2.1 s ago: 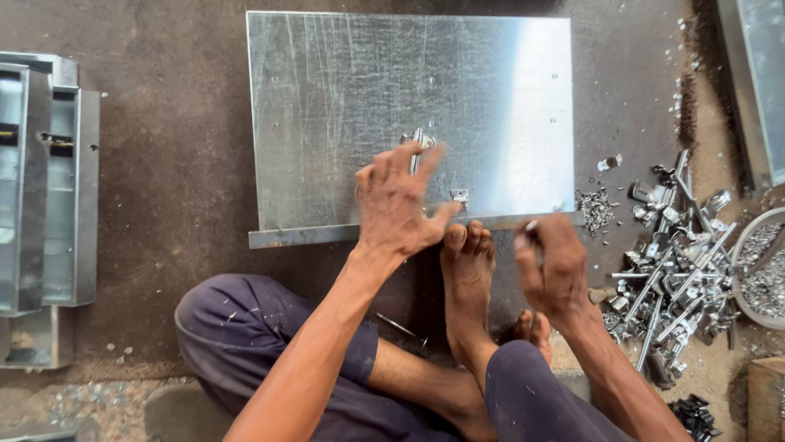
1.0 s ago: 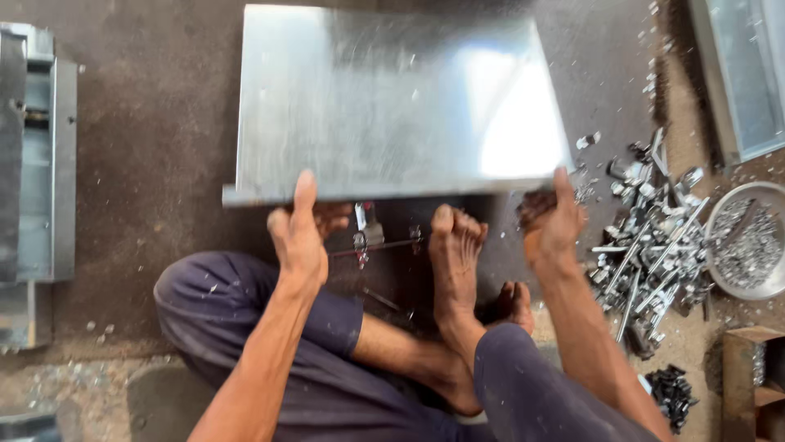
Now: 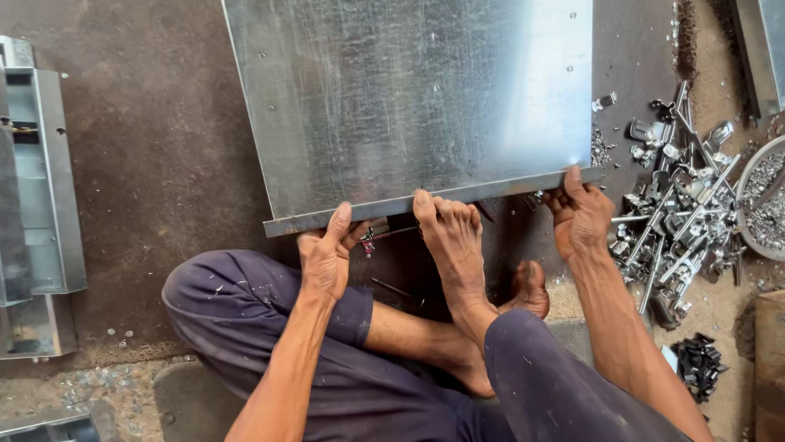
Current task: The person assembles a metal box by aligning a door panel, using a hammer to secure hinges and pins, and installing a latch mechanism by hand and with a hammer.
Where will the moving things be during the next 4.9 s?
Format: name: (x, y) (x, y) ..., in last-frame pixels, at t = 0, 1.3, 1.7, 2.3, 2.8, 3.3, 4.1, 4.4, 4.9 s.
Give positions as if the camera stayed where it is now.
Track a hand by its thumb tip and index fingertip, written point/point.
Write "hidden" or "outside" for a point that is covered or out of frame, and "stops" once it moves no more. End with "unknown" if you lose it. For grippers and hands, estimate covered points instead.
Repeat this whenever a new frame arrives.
wooden-handled hammer: hidden (580, 242) (573, 223) (522, 217) (531, 219) (525, 208) (499, 231) (521, 196) (677, 210)
flat-headed steel punch: (392, 289) (414, 160) (422, 160) (407, 150) (442, 159) (442, 151) (429, 176) (414, 96) (496, 120)
left hand: (343, 209)/(348, 206) (420, 164)/(418, 147) (419, 171)/(421, 157) (412, 157)/(414, 151) (439, 167)/(439, 152) (432, 163)/(440, 144) (419, 175)/(431, 162) (437, 109)/(441, 100) (478, 134)/(480, 105)
right hand: (577, 168)/(568, 181) (588, 306)/(592, 273) (598, 287)/(588, 247) (564, 271)/(560, 246) (562, 286)/(557, 257) (564, 269)/(559, 245) (538, 277)/(534, 252) (547, 246)/(547, 232) (634, 267)/(622, 266)

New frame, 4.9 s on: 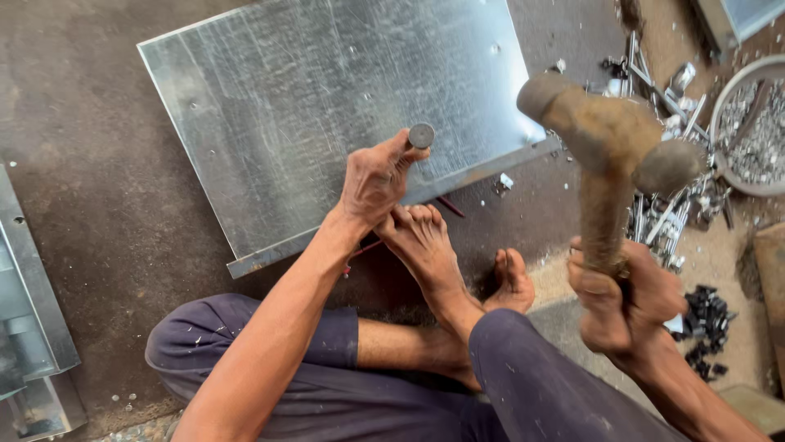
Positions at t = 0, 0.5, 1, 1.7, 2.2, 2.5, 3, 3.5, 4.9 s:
galvanized metal door panel: (350, 108) (350, 108) (350, 108) (350, 108) (350, 108) (348, 114) (339, 136) stops
wooden-handled hammer: (607, 196) (515, 202) (554, 212) (552, 210) (535, 167) (515, 114) (431, 180) (416, 183) (471, 129)
flat-headed steel punch: (420, 140) (398, 138) (422, 164) (402, 141) (292, 139) (167, 193) (158, 212) (170, 181) (327, 135)
left hand: (415, 153)/(409, 125) (407, 139)/(408, 131) (423, 175)/(418, 167) (408, 150)/(410, 143) (298, 159)/(300, 140) (192, 203)/(197, 205) (178, 214)/(189, 214) (211, 178)/(212, 163) (339, 140)/(338, 134)
right hand: (577, 259)/(570, 259) (547, 267)/(541, 248) (571, 277)/(563, 250) (565, 275)/(559, 263) (539, 216)/(543, 225) (504, 182)/(528, 169) (458, 236)/(465, 214) (443, 234)/(446, 209) (475, 223)/(468, 202)

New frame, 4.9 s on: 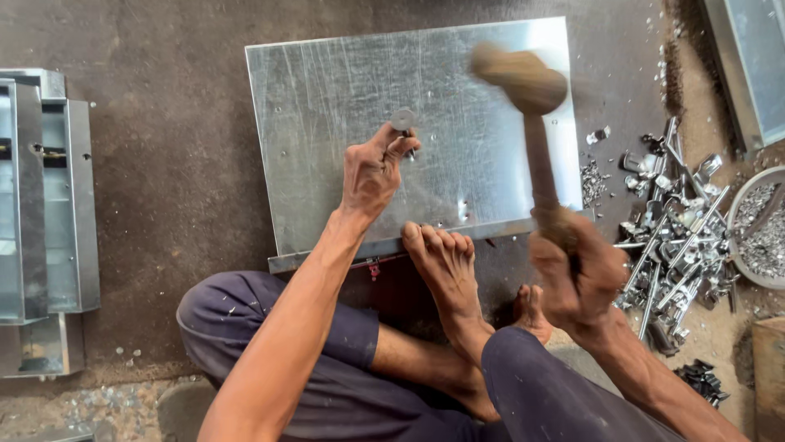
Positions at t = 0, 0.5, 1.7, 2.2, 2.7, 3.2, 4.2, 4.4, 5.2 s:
wooden-handled hammer: (540, 153) (522, 189) (565, 299) (525, 297) stops
flat-headed steel punch: (406, 133) (434, 135) (391, 275) (396, 290) (402, 305) (408, 321) hidden hidden hidden
latch hasp with sliding rod: (380, 260) (380, 260) (380, 260) (381, 260) (409, 282) (380, 283) stops
small metal latch bracket: (373, 269) (373, 269) hidden hidden hidden (317, 266) (466, 227) (466, 230) (463, 243)
left hand: (410, 141)/(409, 135) (435, 144)/(436, 126) (398, 293)/(387, 282) (388, 269)/(368, 226) (384, 291)/(393, 264) (313, 271)/(310, 260) (466, 253)/(465, 227) (468, 257)/(465, 233) (451, 263)/(453, 247)
right hand: (535, 239)/(530, 218) (538, 248)/(537, 234) (595, 344)/(605, 322) (566, 233)/(562, 211) (561, 216)/(564, 208) (556, 201)/(561, 198) (477, 248)/(479, 241) (474, 254)/(477, 246) (474, 246)/(469, 235)

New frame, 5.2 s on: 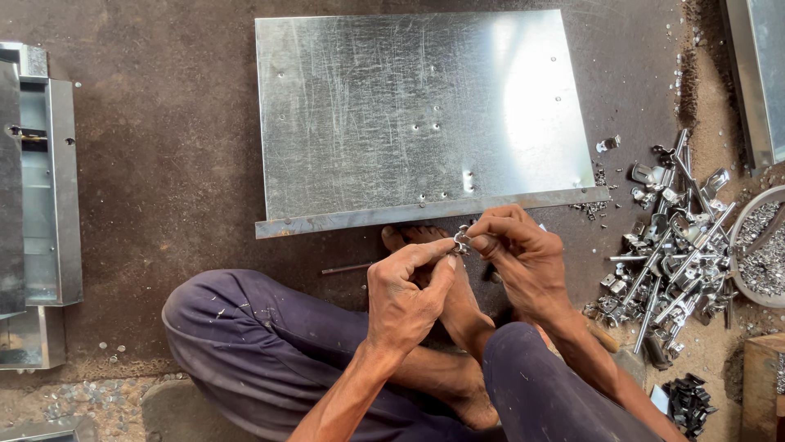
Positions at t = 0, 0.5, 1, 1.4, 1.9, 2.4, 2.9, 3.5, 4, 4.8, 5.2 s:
galvanized metal door panel: (422, 118) (422, 118) (422, 118) (415, 119) outside (506, 108) (418, 132) (383, 64) (386, 75) (377, 91) (380, 78)
wooden-handled hammer: (594, 329) (594, 329) (594, 329) (594, 329) (594, 329) (594, 329) (594, 329) (594, 329) (594, 329) (527, 302) (538, 277)
small metal latch bracket: (461, 239) (437, 194) (434, 195) (417, 196) hidden hidden hidden hidden hidden hidden hidden
left hand: (450, 259)/(453, 242) (425, 189)/(422, 181) (420, 192)/(418, 184) (423, 265)/(420, 252) (517, 283)/(513, 247) (408, 205)/(407, 198) (437, 200)/(439, 216) (383, 105)/(385, 119) (412, 185)/(410, 184) (406, 185)/(402, 176) (403, 187)/(400, 179)
right hand: (473, 242)/(468, 231) (449, 192)/(454, 186) (452, 193)/(450, 181) (447, 228)/(430, 184) (565, 128)/(586, 151) (522, 169)/(515, 170) (500, 218)/(460, 217) (405, 153)/(439, 146) (518, 171)/(522, 170) (535, 298)/(546, 274) (562, 325)/(563, 296)

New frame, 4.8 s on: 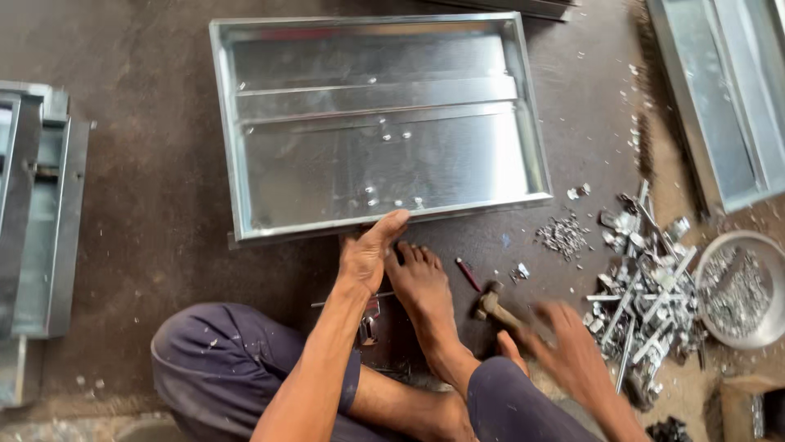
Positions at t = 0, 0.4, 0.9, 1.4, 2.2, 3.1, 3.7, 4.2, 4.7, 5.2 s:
galvanized metal door panel: (380, 125) (384, 113) (390, 114) (387, 109) (428, 100) (433, 101) (454, 101) (454, 104) (463, 92) (507, 90)
wooden-handled hammer: (515, 324) (527, 298) (474, 220) (467, 225) (571, 114) (574, 128) (515, 213) (517, 213) (761, 344) (583, 299)
left hand: (404, 211)/(400, 203) (400, 213)/(398, 206) (403, 211)/(400, 203) (404, 208)/(391, 197) (432, 183)/(423, 197) (445, 199)/(438, 195) (432, 204)/(414, 183) (425, 206)/(417, 195) (424, 202)/(418, 189) (539, 269)/(551, 258)
right hand: (523, 325)/(533, 303) (548, 351)/(550, 323) (499, 269)/(499, 289) (488, 276)/(490, 291) (526, 180)/(542, 184) (523, 195)/(544, 192) (512, 276)/(510, 295) (510, 275)/(515, 287) (537, 300)/(544, 289) (554, 340)/(566, 333)

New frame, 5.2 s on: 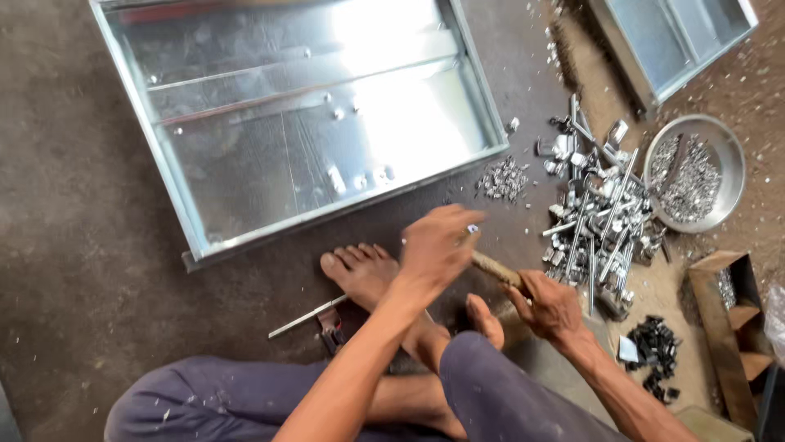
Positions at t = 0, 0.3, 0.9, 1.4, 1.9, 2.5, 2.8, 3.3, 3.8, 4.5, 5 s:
galvanized metal door panel: (307, 104) (307, 104) (307, 104) (307, 104) (307, 104) (307, 104) (397, 64) (367, 7) (339, 2) (372, 120) (358, 104)
wooden-handled hammer: (493, 268) (470, 252) (470, 252) (470, 252) (470, 252) (470, 252) (470, 252) (470, 252) (470, 252) hidden hidden
small metal latch bracket: (471, 230) (465, 220) (456, 204) (442, 211) (438, 219) (444, 223) (458, 210) (361, 66) outside hidden hidden
left hand: (468, 238)/(476, 224) (468, 227)/(484, 226) (461, 212)/(453, 196) (443, 222)/(443, 216) (433, 228)/(436, 223) (429, 212)/(430, 207) (405, 170)/(418, 152) outside outside (365, 192)/(370, 168) (349, 201)/(342, 192)
right hand: (510, 296)/(520, 285) (538, 225)/(541, 216) (533, 189)/(534, 189) (458, 223)/(457, 219) (460, 221)/(459, 215) (459, 226)/(452, 211) (476, 212)/(470, 195) (381, 87)/(381, 66) outside (403, 163)/(398, 181) (398, 181)/(394, 178)

